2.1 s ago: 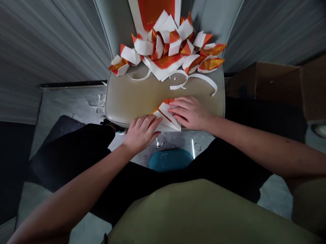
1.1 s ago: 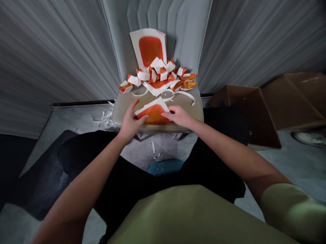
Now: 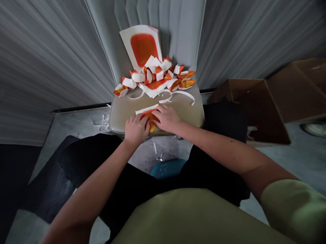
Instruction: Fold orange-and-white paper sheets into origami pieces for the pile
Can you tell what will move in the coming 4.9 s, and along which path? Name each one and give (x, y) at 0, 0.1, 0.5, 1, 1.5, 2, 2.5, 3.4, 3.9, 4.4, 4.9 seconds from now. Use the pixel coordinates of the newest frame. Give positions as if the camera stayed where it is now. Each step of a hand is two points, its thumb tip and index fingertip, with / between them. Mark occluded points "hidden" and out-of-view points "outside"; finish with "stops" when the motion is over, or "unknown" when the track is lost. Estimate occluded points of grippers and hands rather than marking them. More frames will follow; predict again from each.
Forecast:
orange-and-white folded paper sheet: (149, 117) (149, 117) (152, 116) (150, 114) (150, 113) stops
left hand: (148, 122)/(148, 118) (148, 125)/(148, 121) (146, 128)/(148, 122) (149, 125)/(146, 123) (149, 122)/(146, 122) (149, 125)/(147, 122) (144, 119)/(144, 120) (144, 118)/(141, 121) (139, 120)/(137, 118) (147, 125)/(147, 118) (158, 133)/(156, 119)
right hand: (152, 119)/(153, 114) (153, 119)/(151, 115) (156, 113)/(151, 112) (158, 133)/(153, 122) (161, 124)/(156, 119) (159, 120)/(158, 120) (158, 113)/(158, 115) stops

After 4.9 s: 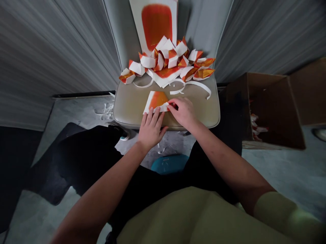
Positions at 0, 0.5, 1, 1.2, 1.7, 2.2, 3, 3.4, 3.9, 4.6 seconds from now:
orange-and-white folded paper sheet: (157, 102) (157, 102) (157, 102) (158, 102) (158, 101) (158, 102) (162, 106) (161, 105) (161, 109) (159, 111)
left hand: (166, 127)/(164, 112) (167, 127)/(164, 113) (168, 128)/(163, 113) (169, 127)/(163, 111) (172, 128)/(164, 111) (171, 127)/(164, 111) (158, 118)/(155, 112) (156, 117)/(154, 111) (146, 113)/(155, 109) (152, 110)/(156, 109)
right hand: (168, 104)/(167, 105) (168, 105)/(168, 105) (169, 109)/(169, 108) (169, 115)/(168, 108) (170, 119)/(169, 111) (171, 119)/(171, 109) (161, 128)/(158, 123) (169, 108)/(166, 102) (170, 114)/(167, 110) (169, 102)/(165, 100)

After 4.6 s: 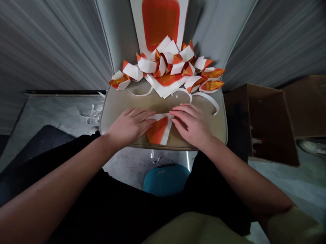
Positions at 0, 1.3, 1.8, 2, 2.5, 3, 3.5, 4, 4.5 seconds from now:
orange-and-white folded paper sheet: (159, 127) (158, 128) (158, 128) (158, 127) (157, 125) (156, 125) (153, 121) stops
left hand: (151, 125)/(156, 123) (156, 145)/(151, 137) (157, 143)/(151, 136) (156, 141)/(152, 136) (152, 138)/(151, 134) (147, 141)/(150, 133) (147, 137)/(148, 134) (145, 127)/(144, 131) (143, 127)/(141, 131)
right hand: (173, 119)/(168, 114) (169, 123)/(164, 121) (170, 125)/(164, 125) (171, 125)/(164, 124) (169, 130)/(165, 125) (167, 131)/(163, 127) (159, 121)/(158, 120) (158, 125)/(158, 120) (157, 122)/(159, 119)

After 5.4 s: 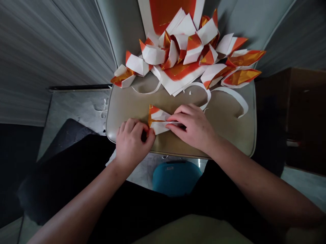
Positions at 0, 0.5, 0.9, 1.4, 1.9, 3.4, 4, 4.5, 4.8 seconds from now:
orange-and-white folded paper sheet: (160, 120) (161, 121) (164, 121) (166, 120) (167, 119) (165, 117) (169, 110) stops
left hand: (150, 129)/(147, 133) (153, 130)/(161, 120) (153, 129)/(161, 120) (153, 127)/(161, 118) (152, 126)/(160, 117) (154, 125)/(162, 114) (159, 120)/(163, 108) (163, 121)/(164, 110) (166, 122)/(164, 110)
right hand: (166, 124)/(168, 122) (167, 123)/(167, 120) (170, 138)/(170, 122) (171, 138)/(177, 118) (173, 137)/(188, 116) (174, 135)/(180, 116) (174, 134)/(178, 115) (176, 137)/(178, 118) (179, 132)/(180, 116)

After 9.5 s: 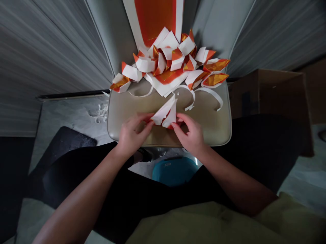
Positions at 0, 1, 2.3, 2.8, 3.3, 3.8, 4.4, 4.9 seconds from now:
orange-and-white folded paper sheet: (167, 114) (168, 115) (163, 127) (167, 130) (168, 131) (169, 131) (169, 128) (170, 127)
left hand: (152, 122)/(153, 116) (159, 127)/(159, 115) (156, 124)/(158, 116) (168, 125)/(168, 116) (169, 119)/(170, 116) (168, 119)/(168, 120) (163, 125)/(169, 122) (165, 125)/(168, 123)
right hand: (174, 123)/(170, 116) (177, 120)/(174, 113) (170, 128)/(168, 118) (175, 122)/(168, 119) (174, 123)/(169, 116) (178, 122)/(169, 117) (175, 130)/(171, 125) (174, 136)/(171, 125)

